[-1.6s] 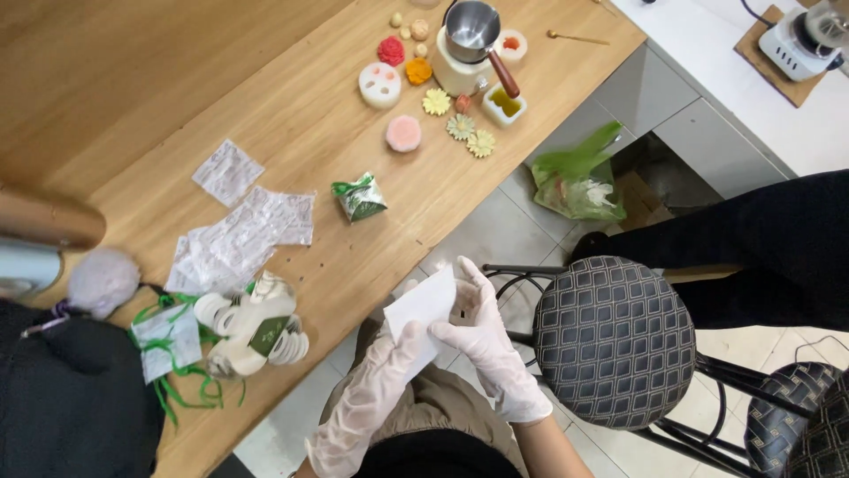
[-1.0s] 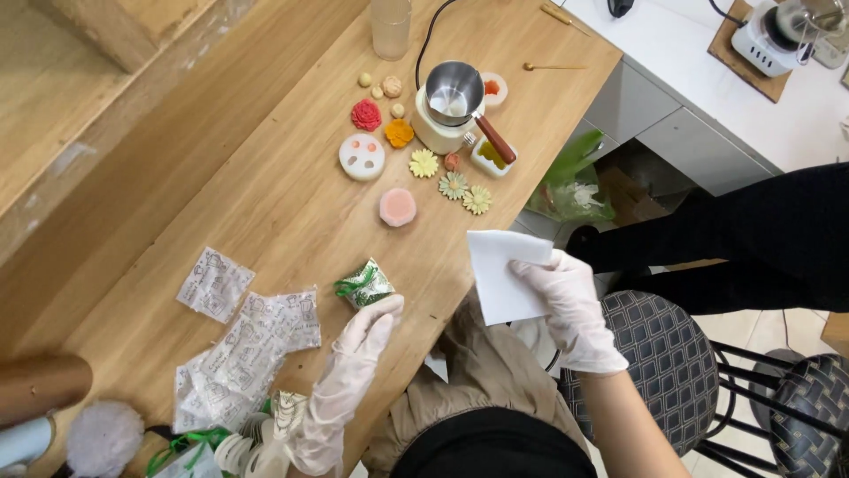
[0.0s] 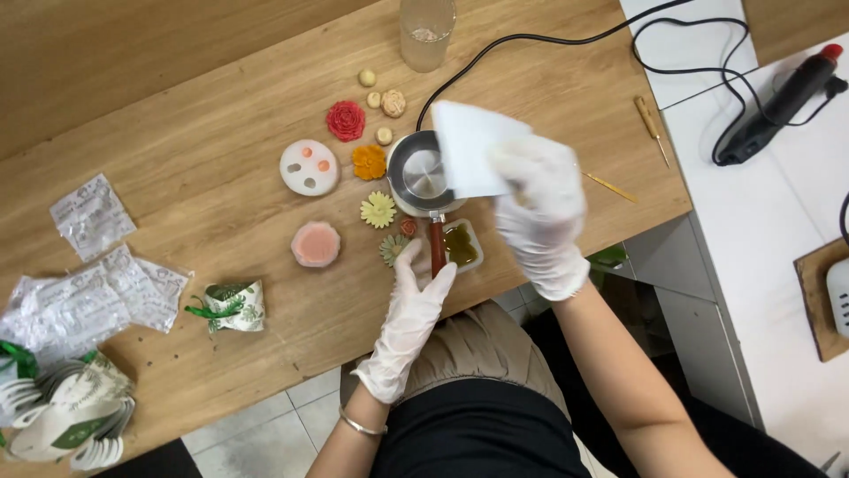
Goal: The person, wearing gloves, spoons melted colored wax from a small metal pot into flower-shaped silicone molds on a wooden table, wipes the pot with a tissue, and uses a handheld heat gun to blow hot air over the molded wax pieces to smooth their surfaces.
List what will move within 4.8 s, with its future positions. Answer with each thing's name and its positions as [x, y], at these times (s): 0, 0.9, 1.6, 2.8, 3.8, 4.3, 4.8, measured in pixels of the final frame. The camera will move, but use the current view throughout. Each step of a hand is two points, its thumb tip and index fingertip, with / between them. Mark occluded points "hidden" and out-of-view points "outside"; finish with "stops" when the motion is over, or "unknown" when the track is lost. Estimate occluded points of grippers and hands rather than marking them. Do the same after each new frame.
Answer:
white paper tissue: [478, 149] [420, 160] [420, 177] [514, 157] [430, 197] [461, 205] [430, 199]
small metal pot with wooden handle: [426, 170] [423, 156] [414, 179] [406, 170] [426, 193] [444, 198] [420, 180]
left hand: [452, 271]/[418, 242] [428, 234]/[431, 246] [416, 255]/[407, 261] [412, 244]/[410, 279] [439, 270]/[437, 287] [440, 279]/[431, 282] [426, 266]/[419, 264]
right hand: [499, 169]/[499, 162] [438, 210]/[413, 171] [420, 217]/[410, 173] [548, 192]/[536, 165] [458, 223]/[426, 190] [455, 248]/[444, 225] [431, 243]/[414, 229]

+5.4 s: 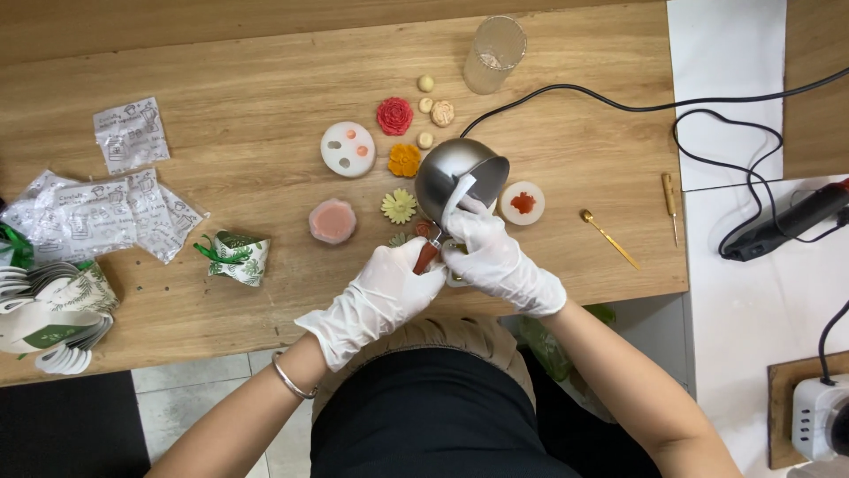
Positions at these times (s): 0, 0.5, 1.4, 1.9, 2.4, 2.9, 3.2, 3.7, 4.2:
white paper tissue: [459, 202] [480, 188] [490, 207] [456, 229] [450, 268] [451, 285] [449, 291] [509, 302] [582, 261]
small metal pot with wooden handle: [459, 179] [473, 185] [474, 209] [444, 216] [423, 264] [423, 285] [378, 229] [406, 209] [470, 191]
left hand: [442, 268]/[426, 264] [455, 262]/[440, 273] [467, 310]/[448, 305] [412, 290]/[397, 290] [392, 336]/[376, 323] [387, 334]/[370, 329] [353, 297]/[348, 315] [392, 274]/[389, 296] [458, 247]/[458, 271]
right hand: [449, 250]/[433, 225] [480, 229]/[472, 210] [465, 252]/[478, 204] [439, 265]/[425, 245] [434, 299]/[429, 286] [411, 316]/[430, 305] [461, 316]/[451, 300] [551, 309]/[543, 283] [625, 271]/[613, 256]

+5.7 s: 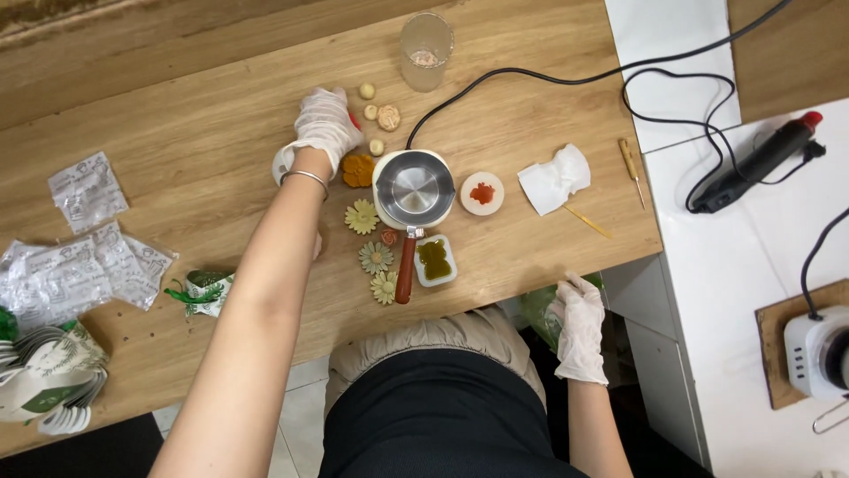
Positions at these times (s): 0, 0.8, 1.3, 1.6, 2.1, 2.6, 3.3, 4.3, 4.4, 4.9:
red wax rose: [352, 121] [429, 188] [414, 195] [414, 195] [414, 195] [414, 195] [414, 195] [414, 195] hidden hidden
left hand: [356, 127]/[334, 100] [435, 198]/[428, 173] [380, 246]/[373, 249] [353, 318]/[346, 309] [357, 347]/[335, 345] [394, 326]/[378, 294] [266, 365]/[255, 294] [189, 403]/[215, 387] [156, 449]/[175, 424] outside
right hand: [562, 284]/[568, 272] [530, 296]/[532, 279] [530, 283]/[531, 273] [518, 252]/[518, 239] [463, 257]/[459, 233] [502, 281]/[490, 242] [298, 428]/[300, 396] [215, 381]/[227, 386] [177, 382]/[198, 387] outside

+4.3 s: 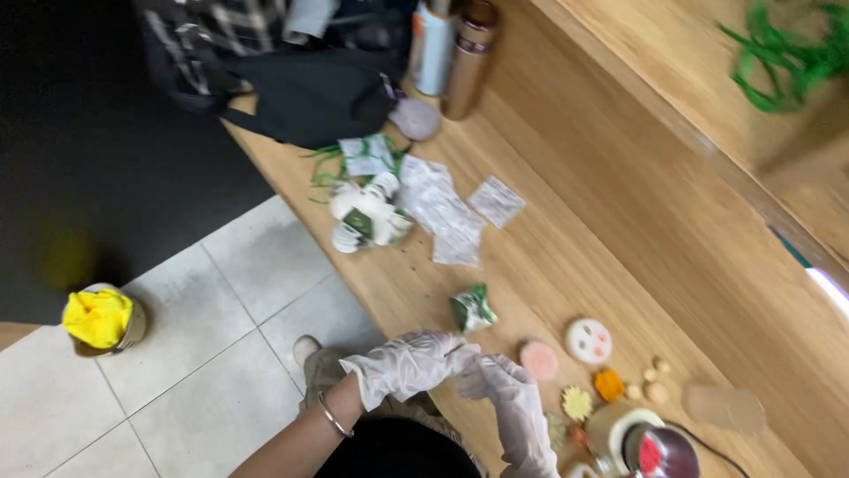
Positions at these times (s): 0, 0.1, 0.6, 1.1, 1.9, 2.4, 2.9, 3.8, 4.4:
left hand: [471, 354]/[462, 358] [420, 339]/[415, 333] [19, 351]/[31, 348] outside outside outside outside outside outside
right hand: [488, 365]/[468, 368] [457, 328]/[442, 338] [169, 238]/[168, 255] outside unknown

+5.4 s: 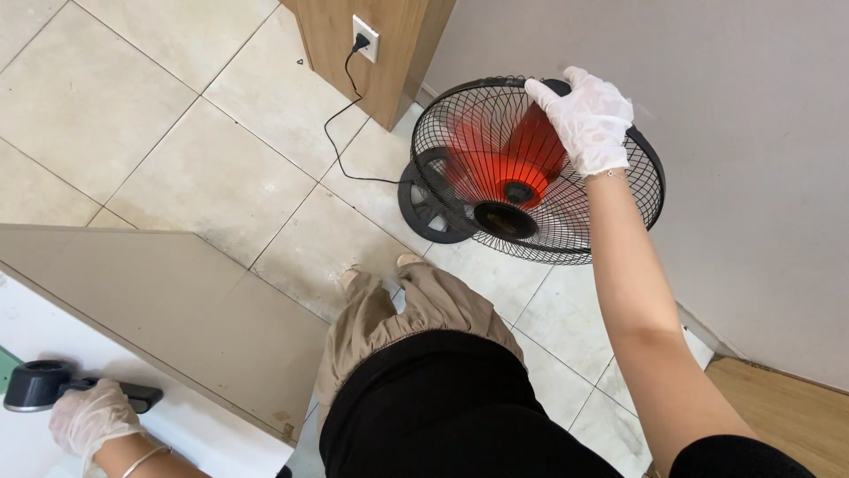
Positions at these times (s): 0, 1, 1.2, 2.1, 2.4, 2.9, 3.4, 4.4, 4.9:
black pedestal fan with red blades: [535, 170] [520, 178] [510, 187] [520, 185] [529, 189] [520, 201] [516, 208] [522, 189] [522, 189]
dark handheld blower fan: [77, 390] [88, 404] [144, 425] [205, 366] [208, 362] [223, 356] [262, 364] outside outside
left hand: [98, 384]/[87, 404] [110, 392]/[104, 406] [160, 399]/[156, 413] [234, 364]/[224, 384] [237, 360]/[232, 379] [258, 353]/[252, 375] [299, 361]/[293, 385] outside outside
right hand: [523, 84]/[572, 69] [583, 131]/[590, 121] [558, 141]/[576, 132] [563, 130]/[590, 101] [575, 170]/[602, 128] [567, 200]/[600, 158] [550, 217]/[584, 176] [534, 349]/[533, 331] outside

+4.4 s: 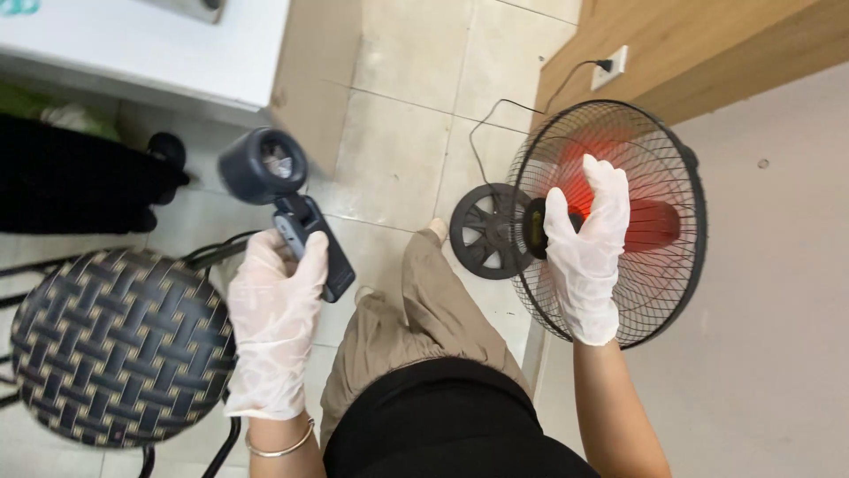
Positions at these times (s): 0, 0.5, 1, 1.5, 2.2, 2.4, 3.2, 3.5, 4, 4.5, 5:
dark handheld blower fan: [292, 210] [238, 396] outside outside outside outside outside outside outside outside outside
left hand: [320, 240]/[304, 244] [279, 428]/[259, 413] [374, 476]/[350, 473] outside outside outside outside outside outside outside outside
right hand: [553, 198]/[589, 163] [274, 420]/[258, 392] outside outside outside outside outside outside outside outside outside

